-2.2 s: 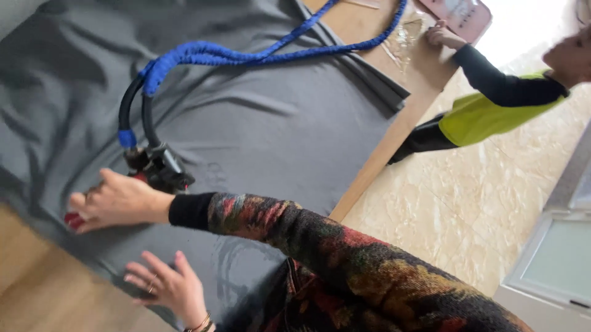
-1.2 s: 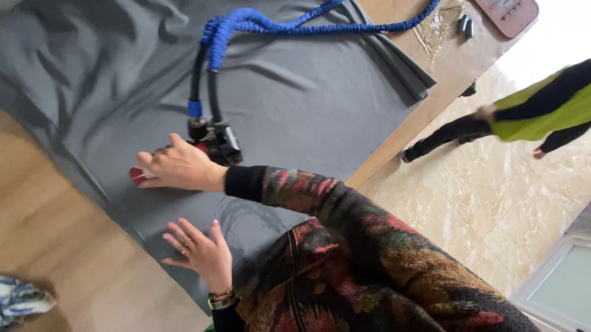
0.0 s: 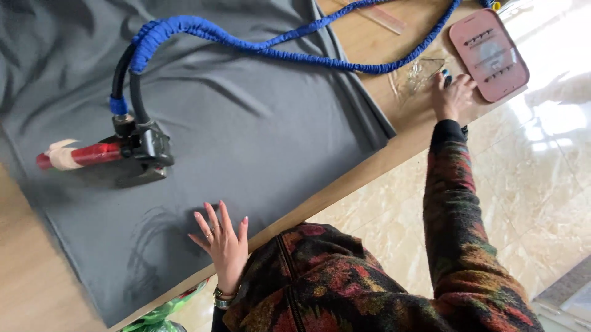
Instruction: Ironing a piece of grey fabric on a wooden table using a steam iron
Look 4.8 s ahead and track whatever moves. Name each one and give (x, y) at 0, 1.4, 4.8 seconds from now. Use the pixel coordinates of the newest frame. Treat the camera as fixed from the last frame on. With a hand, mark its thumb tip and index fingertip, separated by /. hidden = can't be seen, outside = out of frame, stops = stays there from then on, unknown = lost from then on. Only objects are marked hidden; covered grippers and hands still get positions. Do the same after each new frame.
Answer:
steam iron with red handle and blue hose: (118, 155) (118, 155) (120, 138)
small blue and black batteries: (446, 78) outside hidden
left hand: (245, 222)/(220, 204) outside (90, 275)/(70, 268)
right hand: (438, 71)/(462, 76) (148, 282)/(128, 276) (56, 162)/(71, 130)

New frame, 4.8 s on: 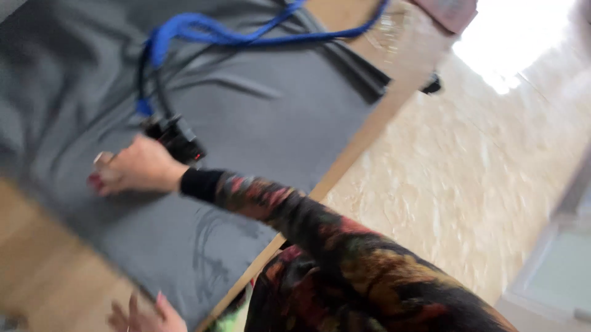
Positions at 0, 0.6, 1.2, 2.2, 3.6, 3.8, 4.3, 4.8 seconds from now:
steam iron with red handle and blue hose: (152, 157) (140, 147) (157, 166) (150, 216) (196, 232) (202, 233) (195, 227) (165, 197)
left hand: (158, 295)/(135, 297) (181, 317)/(161, 325) (194, 319)/outside (198, 309)/(170, 319) unknown
right hand: (100, 194)/(104, 162) (87, 170)/(105, 144) (118, 187)/(126, 160) (118, 238)/(121, 207) (152, 286)/(148, 258) (165, 267)/(146, 263) (153, 258)/(157, 259) (105, 244)/(114, 208)

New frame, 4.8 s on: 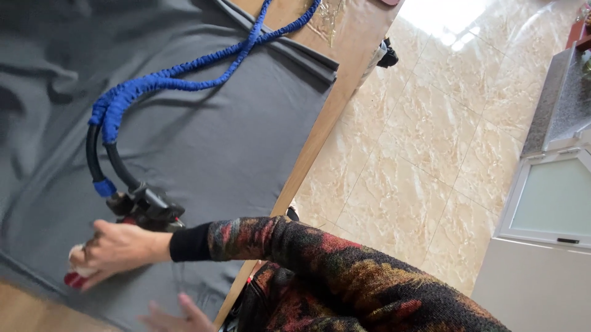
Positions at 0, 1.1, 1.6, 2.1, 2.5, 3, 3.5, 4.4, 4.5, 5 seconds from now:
steam iron with red handle and blue hose: (131, 231) (193, 238) (125, 188) (138, 193) (224, 211) (166, 143) (182, 156) (264, 154) (283, 137) (345, 58)
left hand: (180, 296)/(152, 306) (198, 297)/(178, 298) (223, 288)/(198, 287) (218, 301)/(200, 303) (213, 280)/(189, 281) (220, 277)/(193, 274) (217, 275)/(196, 270) (234, 241)/(215, 231) (247, 224)/(227, 214) (284, 161)/(262, 153)
right hand: (80, 292)/(81, 254) (168, 283)/(163, 250) (87, 220)/(80, 189) (96, 225)/(95, 194) (210, 246)/(202, 218) (130, 170)/(125, 134) (150, 184)/(146, 150) (244, 160)/(243, 160) (262, 145)/(264, 143) (325, 62)/(326, 60)

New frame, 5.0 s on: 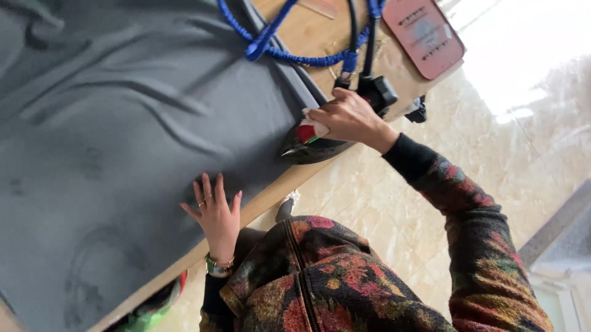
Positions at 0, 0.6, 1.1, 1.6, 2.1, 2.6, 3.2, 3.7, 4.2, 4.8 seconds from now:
steam iron with red handle and blue hose: (337, 124) (272, 125) (205, 96) (200, 122) (195, 146) (150, 93) (165, 114) (214, 195) (203, 205) (155, 163)
left hand: (241, 193)/(220, 177) (152, 226)/(126, 232) (139, 206)/(108, 201) (93, 250)/(60, 253) (100, 248)/(66, 254) (156, 226)/(125, 218) (189, 247)/(157, 249) (220, 256)/(188, 260) (223, 257)/(195, 259) (202, 240)/(185, 229)
right hand: (315, 120)/(318, 118) (255, 130)/(254, 121) (177, 119)/(181, 84) unknown

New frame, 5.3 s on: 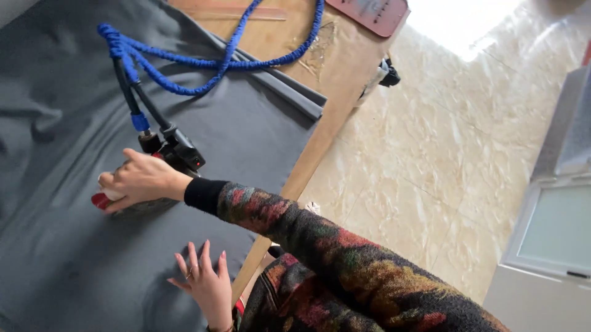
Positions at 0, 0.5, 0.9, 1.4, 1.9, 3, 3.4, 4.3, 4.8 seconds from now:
steam iron with red handle and blue hose: (150, 180) (153, 176) (150, 178) (150, 178) (141, 163) (181, 148) (138, 128) stops
left hand: (224, 258)/(209, 247) (227, 246)/(215, 234) (228, 238)/(218, 226) (230, 237)/(220, 223) (229, 245)/(214, 233) (209, 269)/(183, 278) (211, 285)/(189, 300) (216, 273)/(197, 285) (178, 330)/(165, 313)
right hand: (103, 215)/(110, 179) (107, 213)/(111, 176) (106, 214)/(110, 178) (105, 216)/(107, 180) (97, 200)/(91, 164) (143, 168)/(147, 138) (93, 147)/(103, 118) (86, 144)/(98, 113) (86, 143)/(100, 113)

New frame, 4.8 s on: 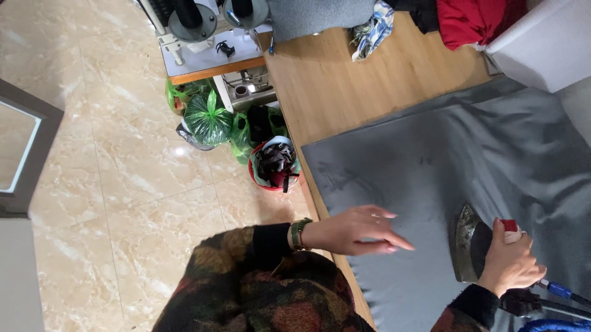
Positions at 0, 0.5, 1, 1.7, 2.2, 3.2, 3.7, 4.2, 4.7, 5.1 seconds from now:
steam iron with red handle and blue hose: (491, 255) (492, 254) (489, 256) (490, 259) (491, 259) (435, 268) (474, 239) (474, 240) (428, 271) (451, 286)
left hand: (390, 248)/(409, 250) outside outside (397, 308)/(420, 301) (378, 262)/(380, 265) (390, 265)/(390, 271) (383, 264)/(386, 266) (388, 282)/(385, 282) (391, 293)/(389, 295) (384, 281)/(389, 280)
right hand: (499, 218)/(517, 242) (500, 217)/(519, 241) (498, 220)/(519, 242) (495, 222)/(515, 247) (496, 222)/(517, 245) (421, 233)/(448, 246) (475, 204)/(497, 223) (466, 205)/(492, 220) (412, 236)/(440, 253) (439, 248)/(464, 267)

